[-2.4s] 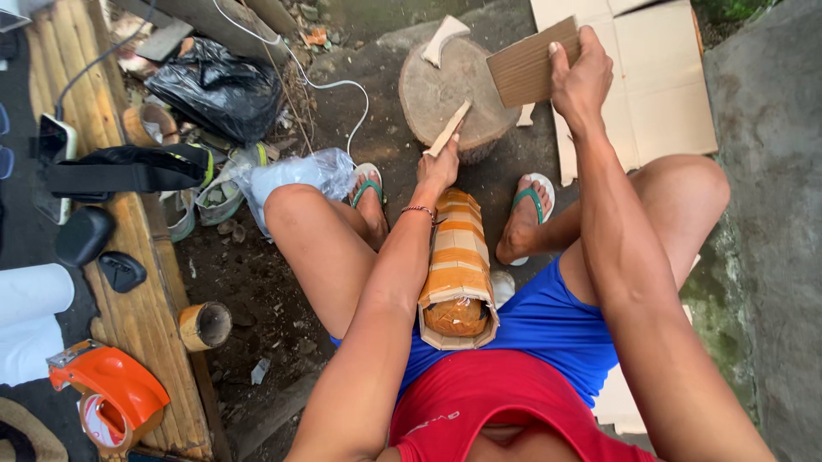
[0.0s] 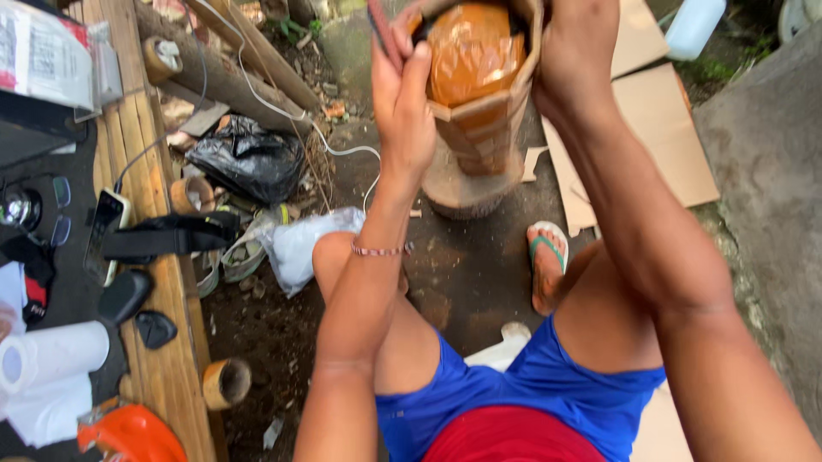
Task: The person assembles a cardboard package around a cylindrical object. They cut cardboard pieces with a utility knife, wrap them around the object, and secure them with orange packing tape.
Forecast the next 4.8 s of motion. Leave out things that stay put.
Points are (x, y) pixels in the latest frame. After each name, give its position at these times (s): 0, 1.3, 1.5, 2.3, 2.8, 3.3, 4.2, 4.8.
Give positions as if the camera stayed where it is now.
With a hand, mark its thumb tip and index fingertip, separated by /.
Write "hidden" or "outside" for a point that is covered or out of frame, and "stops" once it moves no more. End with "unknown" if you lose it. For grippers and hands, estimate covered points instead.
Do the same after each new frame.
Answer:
taped cardboard tube package: (478, 90) (480, 133) (476, 148) (465, 147) (470, 139) (467, 125) (462, 108) (463, 106)
square cardboard piece: hidden (481, 29) (479, 48) (467, 51) (468, 43) (486, 26) (508, 14) (496, 11)
pink utility knife: (384, 32) (343, 54) (344, 69) (327, 71) (317, 75) (339, 80) (379, 61) (388, 59)
left hand: (427, 32)/(408, 19) (433, 75)/(354, 45) (434, 84)/(322, 63) (407, 76)/(307, 72) (427, 60)/(294, 60) (518, 125)/(376, 15) (513, 104)/(389, 18) (510, 100)/(418, 43)
right hand: outside (476, 149)/outside (473, 153)/outside (469, 139)/(511, 20) (477, 145)/(513, 6) (508, 112)/outside (525, 120)/outside (510, 113)/outside

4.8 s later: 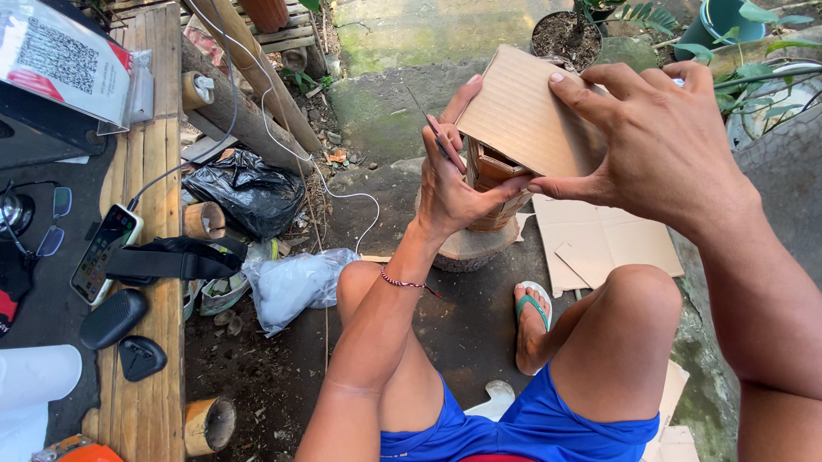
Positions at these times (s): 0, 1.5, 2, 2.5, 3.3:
taped cardboard tube package: (495, 182) (484, 169) stops
square cardboard piece: (533, 115) (514, 122) (464, 99) (493, 95) (524, 99)
pink utility knife: (442, 139) (441, 218) stops
orange tape dispenser: (80, 453) (80, 453) (80, 453) outside (179, 409)
left hand: (532, 182)/(462, 127) (452, 241)/(436, 230) (252, 257)/(198, 240) (118, 441)/outside (220, 414)/(216, 387)
right hand: (536, 194)/(563, 81) (507, 153)/(553, 119) (449, 148)/(476, 123) (493, 108)/(517, 86) (503, 95)/(544, 49)

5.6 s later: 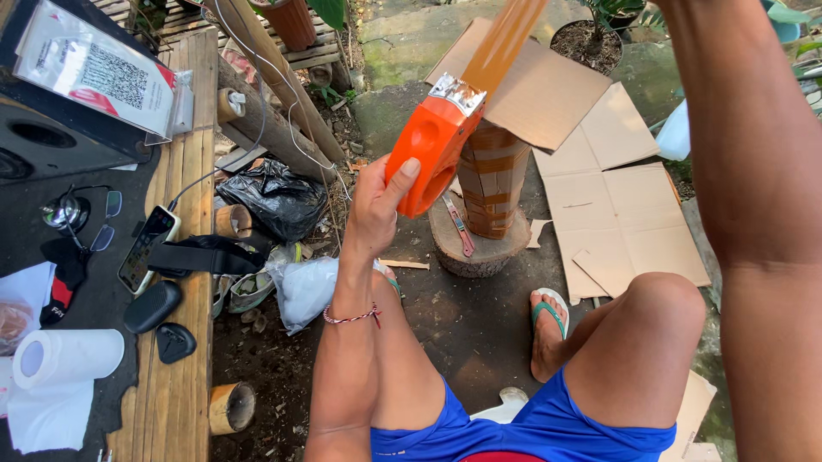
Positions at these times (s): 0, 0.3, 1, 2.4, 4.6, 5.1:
square cardboard piece: (520, 83) (520, 83) (520, 83) (515, 103) hidden hidden
pink utility knife: (457, 225) (457, 225) (457, 225) (457, 225) hidden (468, 240)
orange tape dispenser: (433, 145) (428, 144) (453, 164) (449, 201) (448, 211) (448, 211)
left hand: (413, 162)/(427, 167) (407, 159)/(417, 166) (431, 179)/(441, 191) (441, 207)/(433, 221) (492, 253)/(477, 233) (488, 264)/(487, 257)

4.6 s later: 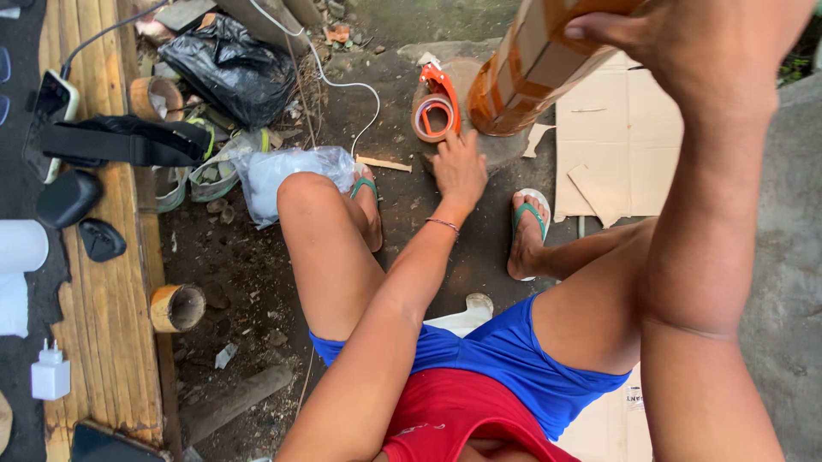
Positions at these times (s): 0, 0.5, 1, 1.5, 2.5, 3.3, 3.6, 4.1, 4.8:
taped cardboard tube package: (539, 62) (539, 62) (573, 36) (599, 34) (536, 273) (516, 376) (495, 358) (497, 302) (501, 293)
square cardboard piece: hidden hidden outside outside (726, 76) (676, 90) (607, 90) (601, 47) (586, 62)
pink utility knife: hidden (459, 140) (503, 176) (460, 136) (486, 127) (435, 183) (379, 174) (523, 198) (542, 142)
left hand: (483, 158)/(469, 132) (477, 171)/(477, 163) (508, 180)/(501, 182) (458, 150)/(473, 142) (595, 243)/(505, 145) (584, 327)/(487, 180) (414, 198)/(443, 195) (487, 223)/(474, 209) (519, 169)/(474, 171)

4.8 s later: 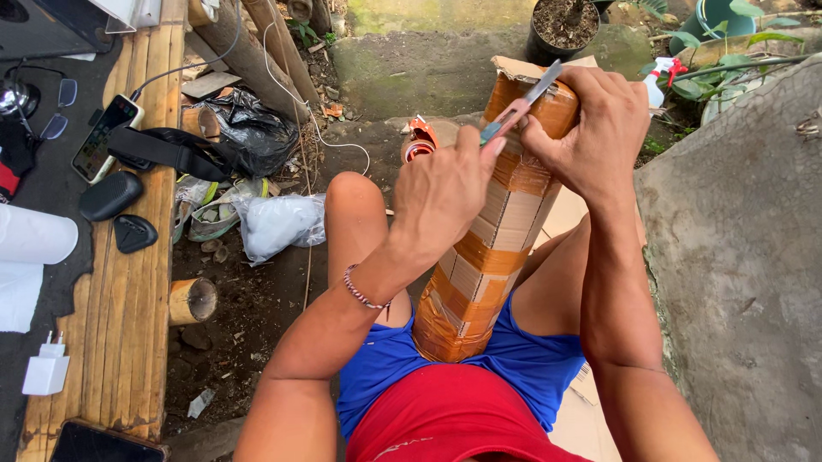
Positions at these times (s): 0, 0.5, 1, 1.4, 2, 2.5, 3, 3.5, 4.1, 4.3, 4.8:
square cardboard piece: (533, 73) (520, 73) (514, 78) (520, 84) (529, 89) (531, 85) (535, 86) (560, 92) (566, 87) (570, 83) (569, 90)
pink utility knife: (514, 113) (493, 108) (488, 103) (486, 105) (492, 92) (493, 89) (440, 101) (467, 183) (472, 161) stops
left hand: (500, 142)/(468, 154) (482, 130)/(452, 142) (481, 124)/(452, 138) (476, 129)/(447, 140) (488, 113)/(459, 123) (491, 106)/(464, 118) (432, 124)/(421, 145) (496, 211)/(480, 207) (492, 197)/(489, 172) (495, 199)/(494, 167) (503, 199)/(492, 173)
right hand: (533, 120)/(556, 88) (520, 112)/(536, 82) (517, 116)/(530, 90) (518, 122)/(533, 95) (523, 120)/(541, 97) (531, 120)/(548, 97) (538, 127)/(552, 101) (568, 135)/(574, 100) (601, 119)/(576, 84) (582, 121)/(584, 79) (539, 132)/(531, 126)

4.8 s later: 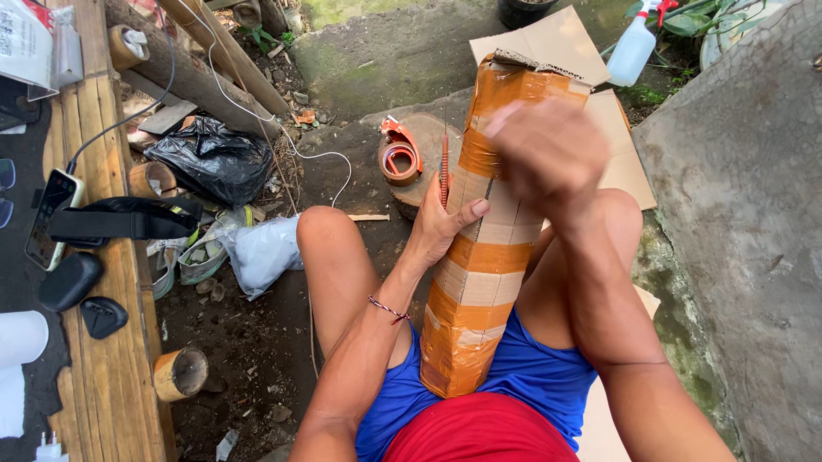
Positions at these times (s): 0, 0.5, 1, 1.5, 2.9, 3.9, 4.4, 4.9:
taped cardboard tube package: (495, 234) (492, 231) (475, 229) (479, 230) (475, 231) (480, 229) (479, 219) (489, 219)
square cardboard piece: (537, 67) (533, 65) (489, 67) (484, 67) (491, 65) (501, 62) (513, 59) (486, 43)
pink utility knife: (444, 167) (439, 168) (401, 151) (484, 109) (470, 80) (421, 70) (437, 172) (431, 190)
left hand: (482, 206)/(468, 171) (479, 207)/(465, 174) (400, 174)/(415, 180) (472, 137)/(445, 152) (469, 97)/(435, 122) (429, 78)/(405, 101) (432, 198)/(456, 173) (502, 232)/(433, 186)
right hand: (506, 132)/(495, 129) (580, 71)/(603, 28) (524, 73)/(509, 67) (518, 69)/(508, 66) (486, 103)/(513, 75) (496, 102)/(525, 69) (535, 113)/(548, 69) (567, 61)/(547, 55)

